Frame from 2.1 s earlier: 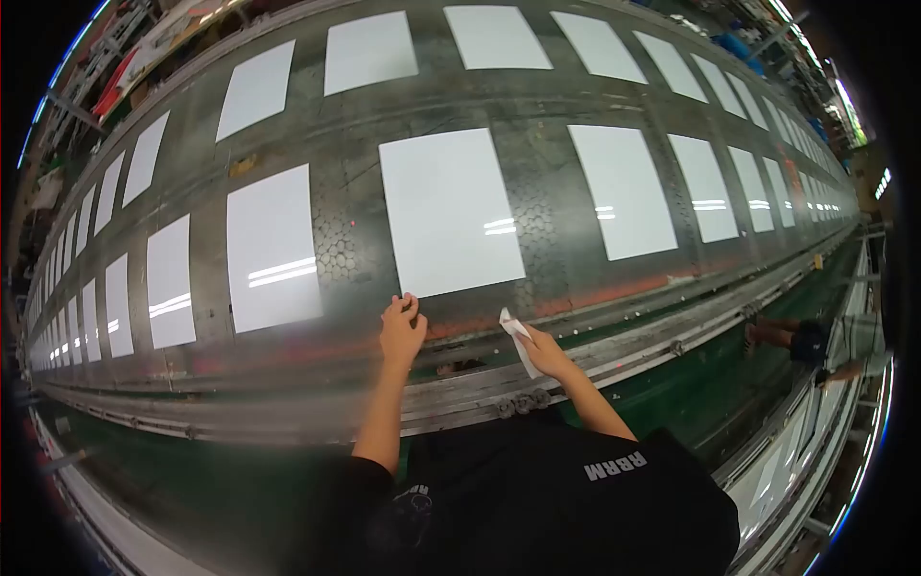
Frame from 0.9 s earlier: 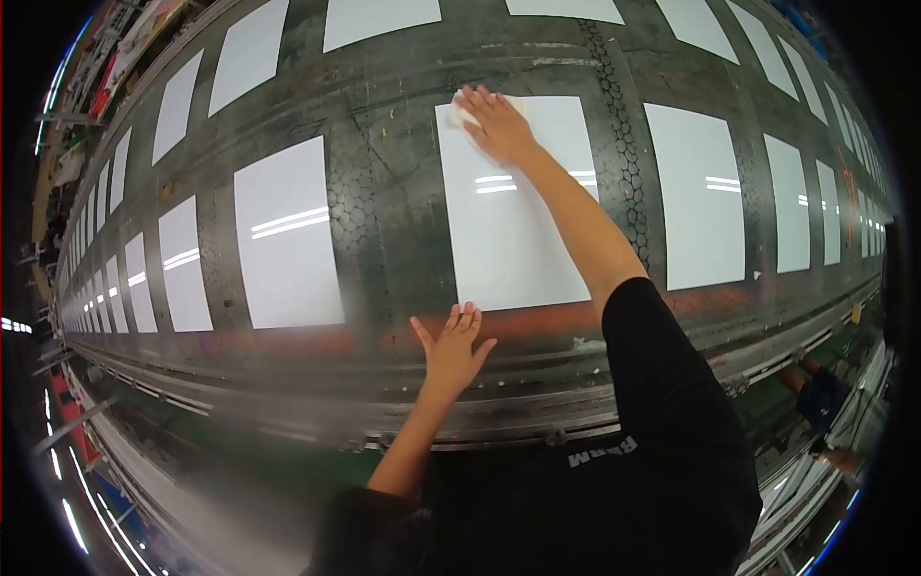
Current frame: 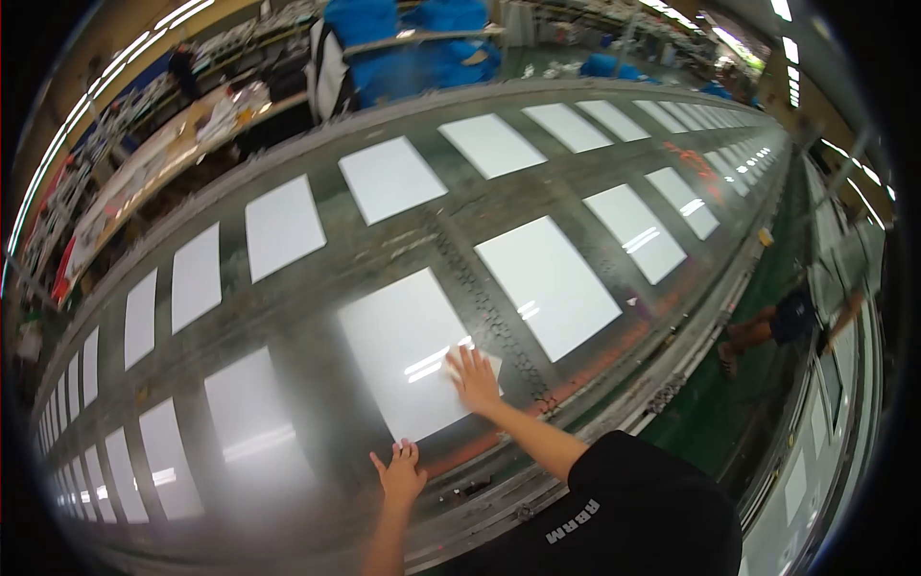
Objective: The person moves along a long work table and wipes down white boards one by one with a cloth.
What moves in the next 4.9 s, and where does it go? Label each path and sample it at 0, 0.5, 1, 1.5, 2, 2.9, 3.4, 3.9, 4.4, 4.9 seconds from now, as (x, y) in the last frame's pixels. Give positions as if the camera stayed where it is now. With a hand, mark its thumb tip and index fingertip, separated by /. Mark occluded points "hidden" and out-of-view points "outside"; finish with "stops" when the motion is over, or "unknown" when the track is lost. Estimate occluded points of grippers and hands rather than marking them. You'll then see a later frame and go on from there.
white wiping cloth: (476, 372) (599, 473) (693, 396) (623, 324) (500, 241) (574, 266) (667, 341) (664, 264) (601, 198) (633, 220)
left hand: (421, 472)/(412, 445) (418, 459)/(408, 436) (557, 415)/(540, 394) (578, 367)/(556, 352) (571, 365)/(557, 351) (571, 365)/(557, 351) (560, 364)/(552, 358) (675, 295)/(660, 282) (669, 288)/(650, 276) (669, 292)/(650, 278)
right hand: (452, 379)/(449, 353) (616, 460)/(594, 462) (709, 387)/(695, 379) (624, 331)/(612, 313) (498, 252)/(485, 238) (571, 278)/(562, 260) (674, 329)/(661, 337) (665, 268)/(658, 254) (600, 208)/(591, 196) (637, 229)/(626, 219)

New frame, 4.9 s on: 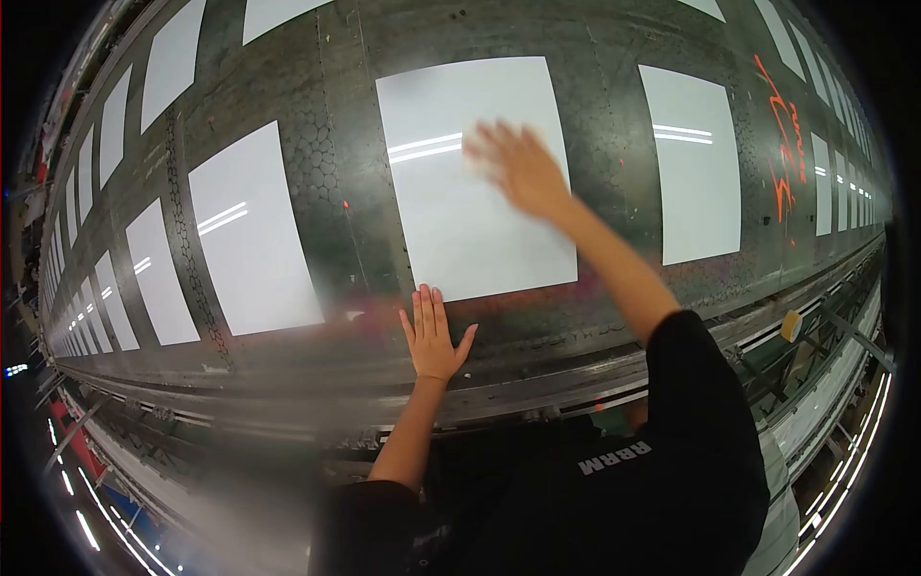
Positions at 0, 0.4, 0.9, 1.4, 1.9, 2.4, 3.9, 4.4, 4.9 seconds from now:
white wiping cloth: (491, 150) (545, 206) (674, 324) (678, 166) (709, 241) (723, 136) (828, 335) (841, 262) (819, 143)
left hand: (472, 325)/(434, 290) (473, 324)/(432, 289) (436, 305)/(428, 279) (669, 278)/(669, 249) (660, 279)/(660, 251) (660, 279)/(661, 250) (808, 296)/(807, 277) (814, 254)/(818, 236) (815, 252)/(818, 236)
right hand: (495, 172)/(465, 146) (525, 223)/(513, 190) (683, 328)/(678, 306) (676, 181)/(666, 157) (704, 259)/(701, 242) (711, 145)/(709, 122) (826, 345)/(830, 333) (838, 272)/(842, 258) (816, 151)/(817, 138)

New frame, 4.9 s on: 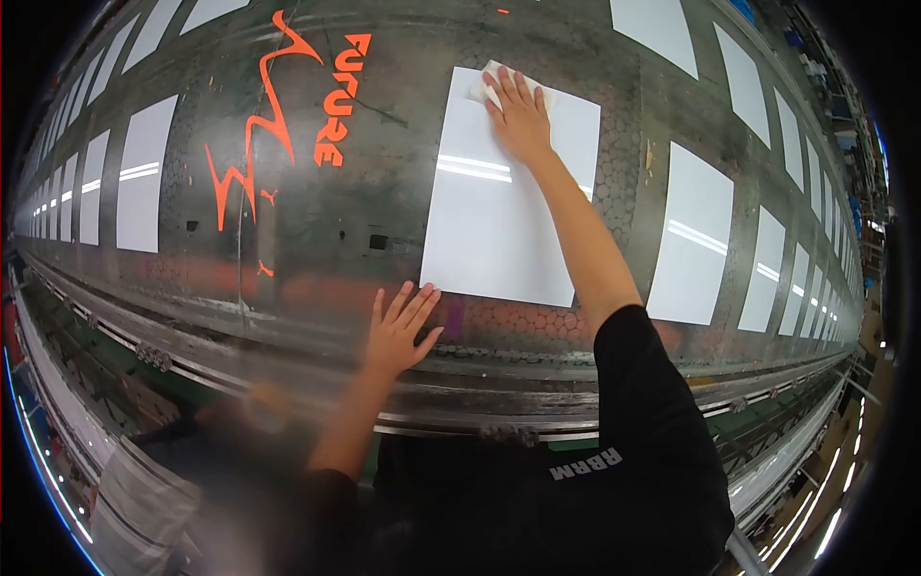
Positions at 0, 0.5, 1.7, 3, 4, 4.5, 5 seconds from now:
white wiping cloth: (504, 88) (565, 123) (710, 288) (714, 214) (786, 346) (767, 263) (764, 294)
left hand: (437, 327)/(437, 291) (435, 329)/(437, 295) (664, 322)/(669, 301) (659, 319)/(667, 298) (746, 332)/(746, 316) (743, 322)/(745, 306) (739, 321)/(742, 305)
right hand: (489, 108)/(486, 77) (543, 131)/(547, 101) (696, 301)/(700, 279) (705, 210)/(711, 189) (796, 337)/(797, 320) (765, 252)/(772, 235) (754, 298)/(757, 283)

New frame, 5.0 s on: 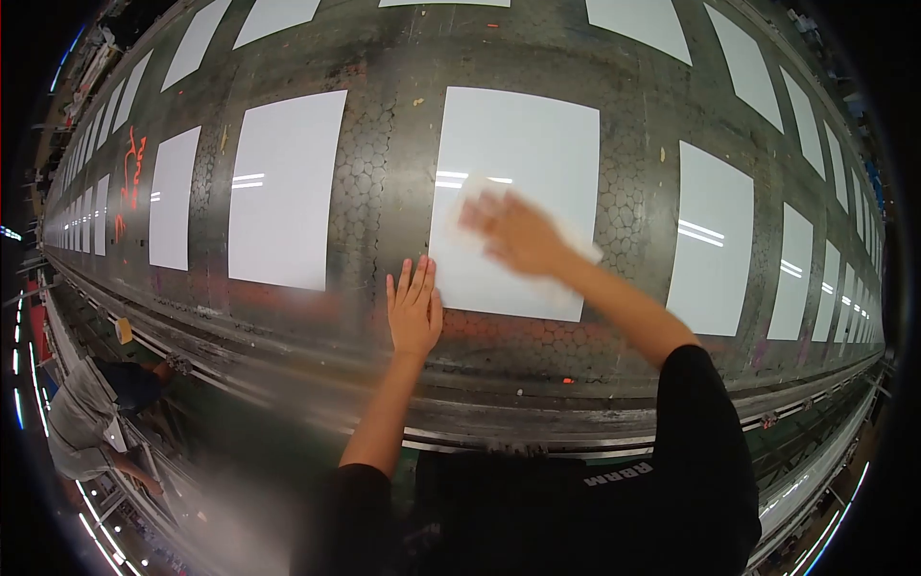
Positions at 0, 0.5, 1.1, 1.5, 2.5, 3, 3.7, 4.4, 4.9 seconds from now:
white wiping cloth: (521, 238) (538, 357) (760, 365) (702, 273) (730, 233) (775, 347) (785, 297) (804, 294) (793, 321)
left hand: (433, 291)/(431, 261) (438, 296)/(433, 262) (623, 351)/(614, 324) (672, 341)/(676, 315) (671, 341)/(674, 314) (669, 338)/(664, 309) (766, 346)/(771, 325) stops
right hand: (486, 249)/(464, 216) (503, 332)/(485, 311) (768, 373)/(762, 345) (687, 280)/(680, 258) (717, 203)/(730, 183) (791, 352)/(780, 332) (779, 298)/(783, 279) (795, 293)/(798, 275) (786, 319)/(792, 301)

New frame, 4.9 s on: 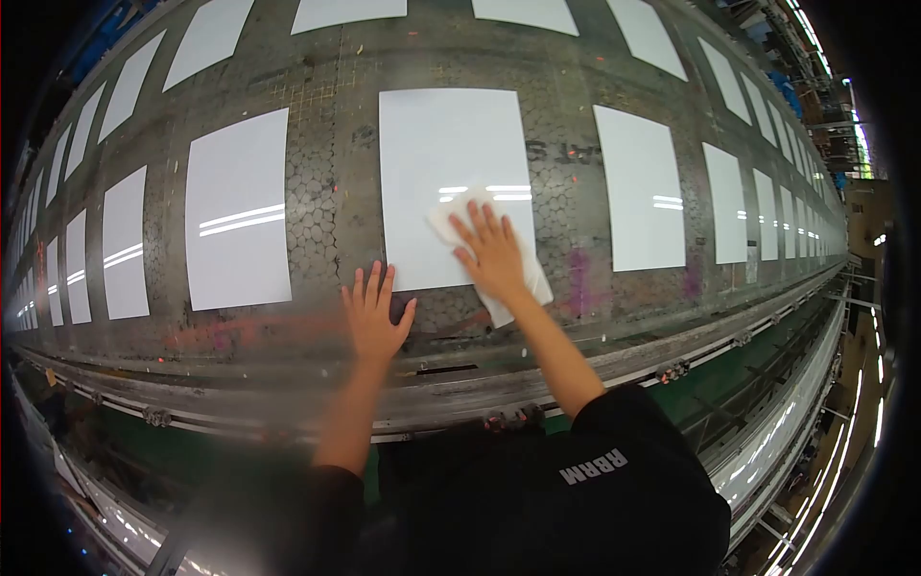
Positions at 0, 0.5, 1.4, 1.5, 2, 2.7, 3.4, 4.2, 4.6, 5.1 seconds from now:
white wiping cloth: (482, 248) (688, 307) (666, 216) (661, 233) (642, 221) (655, 187) (678, 326) (769, 267) (721, 201) (733, 245)
left hand: (410, 301)/(391, 268) (391, 273)/(386, 262) (624, 267)/(613, 245) (624, 267)/(613, 245) (623, 267)/(614, 244) (634, 269)/(609, 243) (612, 266)/(603, 252) (726, 290)/(720, 258) (727, 289)/(708, 256) (726, 294)/(706, 257)
right hand: (456, 250)/(453, 216) (708, 335)/(695, 300) (682, 218)/(685, 201) (677, 240)/(677, 224) (625, 212)/(636, 183) (643, 196)/(645, 163) (685, 315)/(667, 313) (773, 267)/(764, 261) (718, 209)/(715, 194) (729, 255)/(728, 240)

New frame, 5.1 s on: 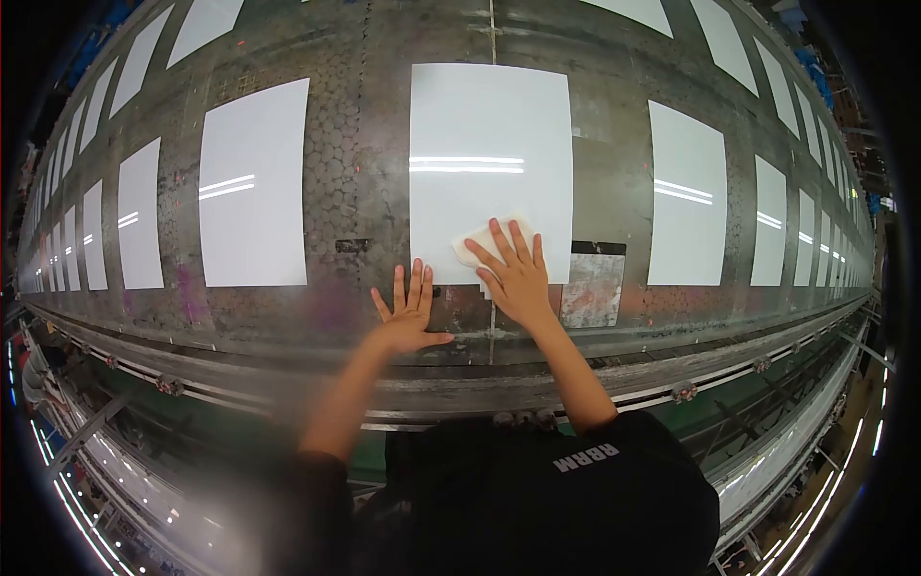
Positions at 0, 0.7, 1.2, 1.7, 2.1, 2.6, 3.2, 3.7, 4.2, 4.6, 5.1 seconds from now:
white wiping cloth: (497, 251) (504, 297) (687, 368) (672, 239) (687, 170) (713, 152) (727, 333) (794, 293) (770, 173) (774, 271) (780, 223)
left hand: (457, 342)/(424, 269) (458, 351)/(420, 262) (539, 322)/(524, 290) (660, 315)/(656, 282) (657, 314)/(655, 281) (658, 312)/(655, 281) (660, 306)/(648, 278) (759, 309)/(760, 290) (754, 294)/(756, 278) stops
right hand: (479, 269)/(470, 241) (495, 307)/(486, 284) (699, 373)/(689, 353) (665, 253)/(660, 231) (676, 174)/(675, 151) (700, 150)/(698, 129) (736, 335)/(719, 329) (791, 291)/(796, 274) (766, 176)/(764, 160) (769, 277)/(771, 261) (773, 221)/(775, 204)

